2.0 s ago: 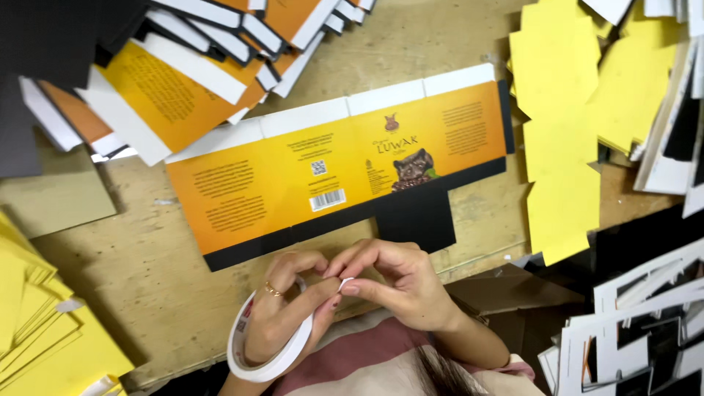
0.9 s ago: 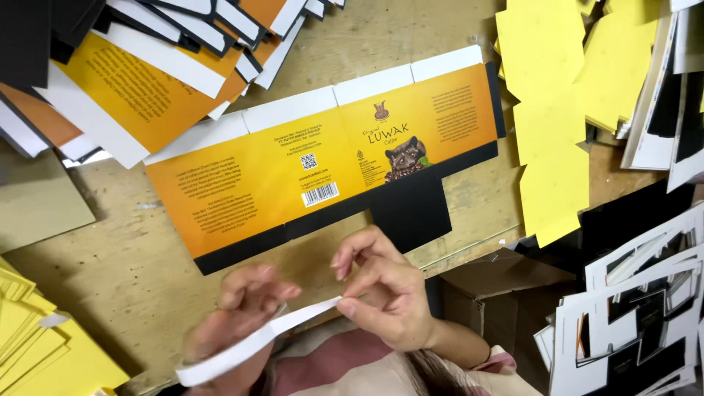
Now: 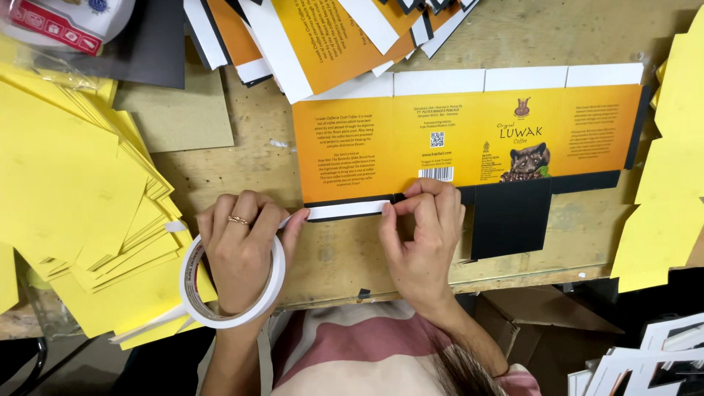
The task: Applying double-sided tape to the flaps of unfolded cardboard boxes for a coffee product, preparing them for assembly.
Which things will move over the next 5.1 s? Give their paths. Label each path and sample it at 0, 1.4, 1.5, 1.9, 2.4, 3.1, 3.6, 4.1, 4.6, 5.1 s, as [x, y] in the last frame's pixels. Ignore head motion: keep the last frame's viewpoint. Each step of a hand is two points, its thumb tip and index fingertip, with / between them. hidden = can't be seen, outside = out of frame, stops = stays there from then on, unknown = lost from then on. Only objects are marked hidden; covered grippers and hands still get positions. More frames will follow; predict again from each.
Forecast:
white double-sided tape roll: [232, 276] [266, 334] [267, 322] [315, 311] [345, 295] [332, 247] [333, 249] [337, 249] [389, 308] [502, 267]
left hand: [306, 203]/[279, 224] [352, 326]/[337, 314] [334, 298]/[329, 289] [366, 269]/[374, 256] [371, 239]/[379, 200] [417, 194]/[384, 207] [406, 193]/[384, 210] [400, 199]/[386, 211] [470, 314]/[468, 312] [542, 252]/[545, 214]
right hand: [388, 203]/[399, 212] [328, 217]/[334, 174] [348, 254]/[340, 231] [426, 272]/[423, 254] [451, 283]/[447, 279] [485, 188]/[486, 194] [477, 191]/[484, 199] [415, 189]/[462, 151] [440, 203]/[468, 170] [587, 248]/[573, 245]

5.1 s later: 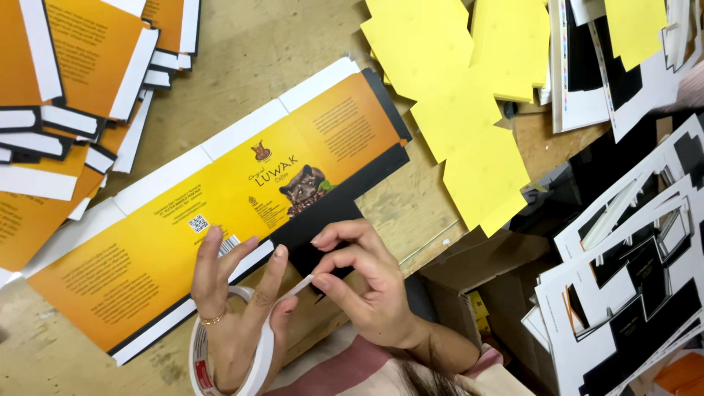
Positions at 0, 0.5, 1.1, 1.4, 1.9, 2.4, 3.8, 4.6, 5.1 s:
white double-sided tape roll: [232, 346] [280, 251] [297, 235] [298, 235] [301, 231] [304, 300] [214, 362] [155, 346] [190, 325]
left hand: [290, 297]/[289, 255] [347, 194]/[331, 192] [341, 171]/[328, 197] [340, 171]/[327, 196] [329, 180]/[327, 193] [381, 276]/[372, 278] [286, 312]/[288, 313] [169, 346]/[211, 288] [260, 241]/[238, 271]
right hand: [317, 276]/[315, 275] [409, 164]/[411, 168] [397, 147]/[401, 152] [394, 150]/[402, 155] [342, 181]/[370, 128] [327, 159]/[322, 81] [289, 295]/[289, 286] [319, 282]/[322, 283] [328, 186]/[331, 190]

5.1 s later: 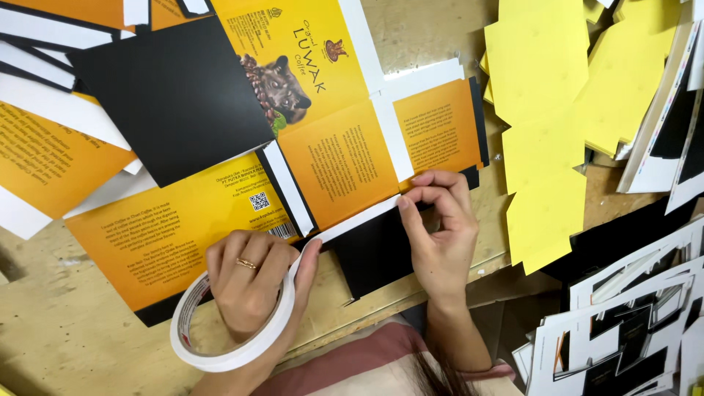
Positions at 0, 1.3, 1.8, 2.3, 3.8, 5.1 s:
white double-sided tape roll: [234, 314] [252, 312] [275, 358] [235, 335] hidden outside
flat orange Luwak coffee box: [269, 13] [269, 13] [269, 13] [263, 17] outside hidden
left hand: [321, 238]/[293, 265] [327, 237]/[304, 259] [375, 337]/[360, 307] [314, 278]/[311, 286] [85, 306]/[70, 317] [127, 334]/[115, 355]
right hand: [403, 196]/[404, 200] [326, 217]/[360, 177] [357, 214]/[380, 174] [398, 185]/[409, 134] [469, 193]/[467, 172] [247, 293]/[253, 295]

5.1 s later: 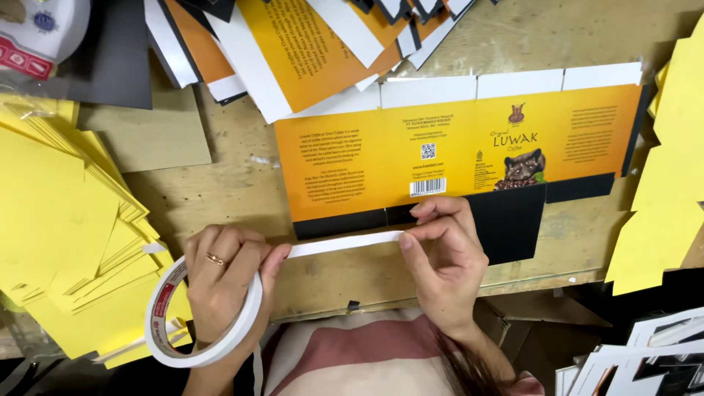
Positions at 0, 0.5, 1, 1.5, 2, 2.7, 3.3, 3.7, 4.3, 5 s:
white double-sided tape roll: [204, 310] [196, 303] [197, 299] [218, 323] [282, 330] [335, 295] [338, 279] [344, 278] [342, 279] [460, 314]
left hand: [286, 243]/[269, 258] [287, 228]/[257, 255] [288, 227]/[260, 252] [314, 295]/[290, 291] [359, 321]/[339, 311] [397, 282]/[406, 238] [406, 208]/[372, 225] [410, 211]/[374, 231] [389, 214]/[378, 230] [503, 284]/[494, 270]
right hand: [403, 234]/[404, 238] [373, 217]/[382, 224] [343, 220]/[363, 191] [296, 221]/[325, 171] [373, 297]/[372, 291] [476, 263]/[469, 261] [471, 205]/[470, 211] [469, 202]/[491, 198] [389, 208]/[448, 165] [521, 285]/[519, 278]

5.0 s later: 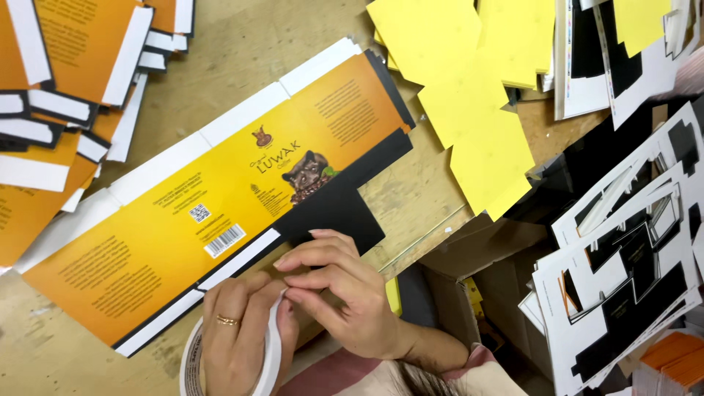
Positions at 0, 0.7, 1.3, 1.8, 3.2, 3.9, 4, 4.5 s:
white double-sided tape roll: [232, 358] [348, 251] [295, 237] [308, 235] [304, 269] [301, 321] [291, 326] [262, 333]
flat orange Luwak coffee box: [231, 200] [231, 200] [231, 200] [231, 200] [231, 200] [208, 231] [145, 112] [165, 56]
left hand: [286, 298]/[287, 285] [406, 233]/[381, 177] [352, 181]/[336, 154] [347, 162]/[328, 185] [369, 220]/[361, 226] [388, 282]/[379, 285] [382, 285]/[374, 292] [317, 269]/[315, 274]
right hand: [286, 295]/[283, 289] [395, 187]/[395, 188] [413, 157]/[414, 162] [402, 128]/[402, 132] [344, 129]/[351, 65] [388, 102]/[386, 82] [367, 78]/[369, 64] [330, 196]/[321, 169]

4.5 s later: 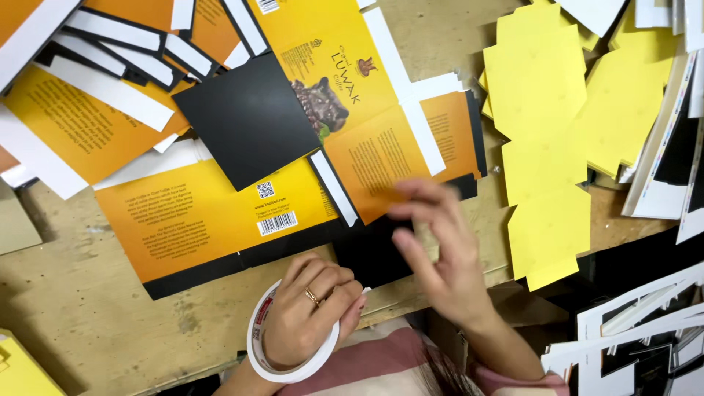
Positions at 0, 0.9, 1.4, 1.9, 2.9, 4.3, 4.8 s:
white double-sided tape roll: [293, 331] [315, 296] [322, 303] [327, 302] [319, 300] outside outside
flat orange Luwak coffee box: [299, 33] [299, 33] [299, 33] [299, 33] [299, 33] hidden outside
left hand: [362, 289]/[358, 292] [313, 302]/[355, 243] [371, 219]/[345, 245] [369, 213]/[343, 236] [360, 234]/[359, 239] [238, 348]/[233, 353] [147, 353]/[156, 347]
right hand: [400, 225]/[401, 196] [437, 268]/[431, 268] [434, 187]/[434, 192] [432, 185]/[433, 189] [367, 213]/[396, 165] unknown

